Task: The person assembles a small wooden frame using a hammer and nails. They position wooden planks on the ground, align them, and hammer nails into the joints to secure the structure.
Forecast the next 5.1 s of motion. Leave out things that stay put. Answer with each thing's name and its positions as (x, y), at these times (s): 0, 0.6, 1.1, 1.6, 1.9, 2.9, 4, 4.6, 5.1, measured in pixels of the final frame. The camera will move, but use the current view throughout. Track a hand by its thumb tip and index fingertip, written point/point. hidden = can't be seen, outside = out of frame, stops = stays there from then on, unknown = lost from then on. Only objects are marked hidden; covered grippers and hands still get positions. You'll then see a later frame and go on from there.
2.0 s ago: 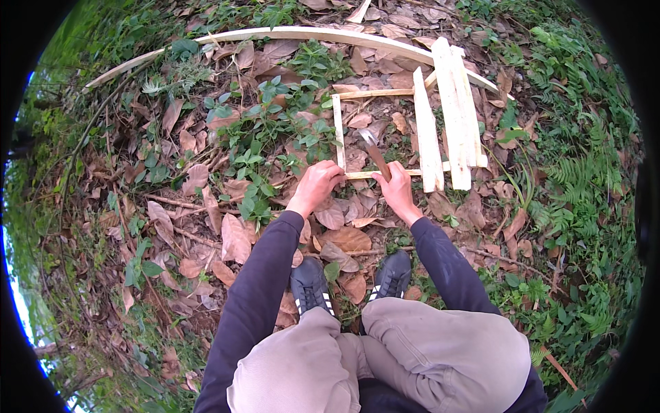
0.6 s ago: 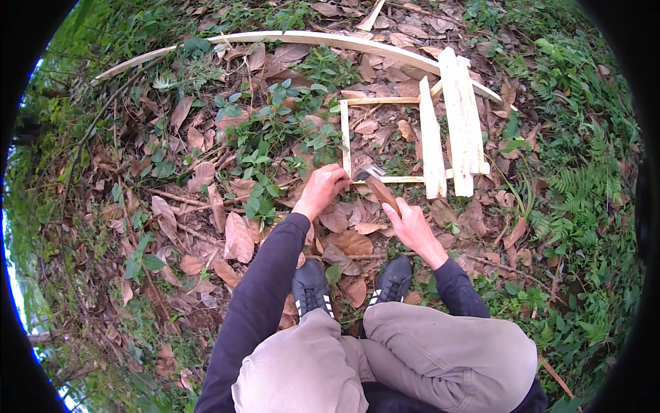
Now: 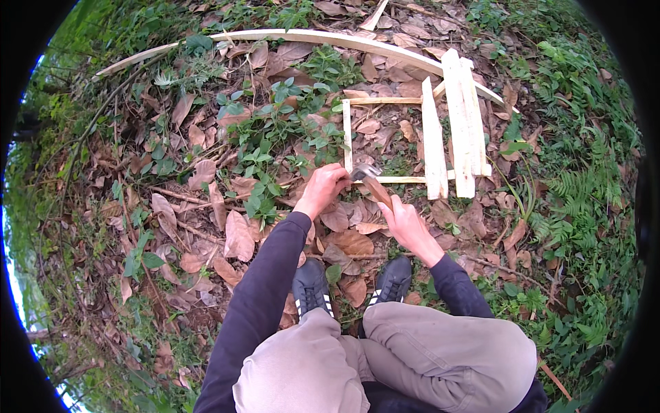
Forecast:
claw hammer with wooden handle: (378, 190) (382, 188) (384, 186) (377, 189) (378, 188) (380, 188) (383, 186) (390, 183) (379, 188)

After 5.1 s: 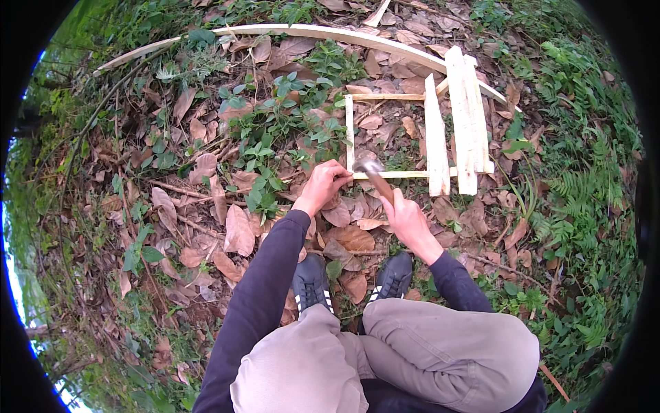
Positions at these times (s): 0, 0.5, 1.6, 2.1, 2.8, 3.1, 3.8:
claw hammer with wooden handle: (381, 184) (390, 183) (388, 179) (405, 182) (397, 186) (384, 186) (393, 180)

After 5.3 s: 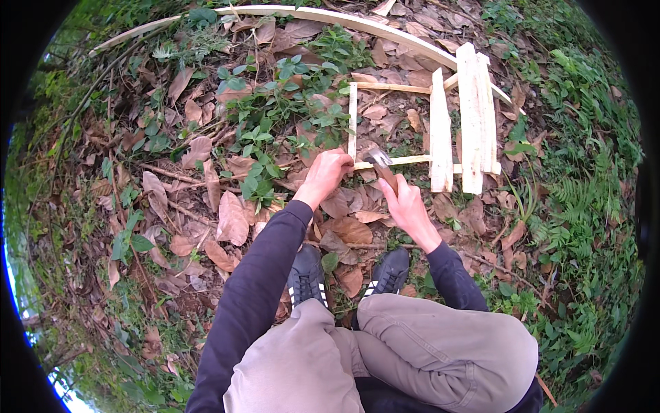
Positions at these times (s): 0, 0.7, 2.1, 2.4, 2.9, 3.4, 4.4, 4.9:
claw hammer with wooden handle: (386, 173) (380, 153) (378, 154) (377, 153) (389, 179) (395, 171) (388, 180) (379, 185)
short thin wooden slat: (396, 161) (393, 164) (391, 170) (392, 167) (398, 169) (382, 168) (398, 170) (396, 168)
right hand: (383, 181)/(392, 185) (374, 166)/(384, 156) (375, 166)/(384, 157) (375, 165)/(384, 156) (387, 185)/(394, 185) (389, 179)/(397, 176) (384, 186)/(392, 184) (376, 196)/(384, 195)

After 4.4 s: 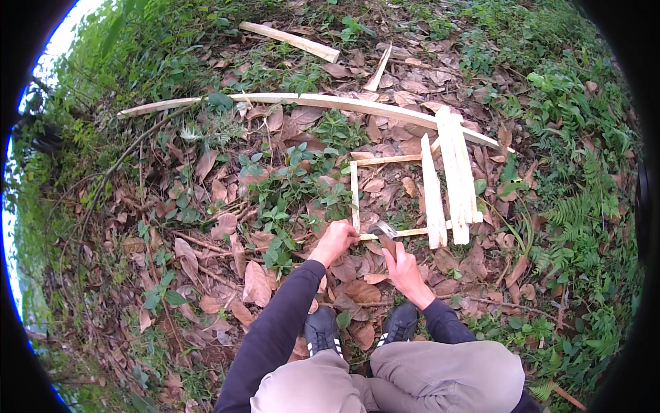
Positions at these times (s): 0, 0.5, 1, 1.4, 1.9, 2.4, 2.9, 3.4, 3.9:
claw hammer with wooden handle: (388, 244) (381, 249) (388, 244) (385, 247) (377, 245) (390, 251) (390, 236) (383, 226) (389, 226)
short thin wooden slat: (398, 233) (397, 232) (401, 232) (397, 233) (394, 233) (377, 207) (396, 235) stops
right hand: (385, 250)/(393, 247) (378, 259)/(386, 257) (383, 251)/(391, 248) (380, 255)/(389, 254) (376, 254)/(385, 252) (385, 257)/(392, 255) (384, 242)/(393, 238) (374, 234)/(385, 227) (378, 232)/(390, 225)

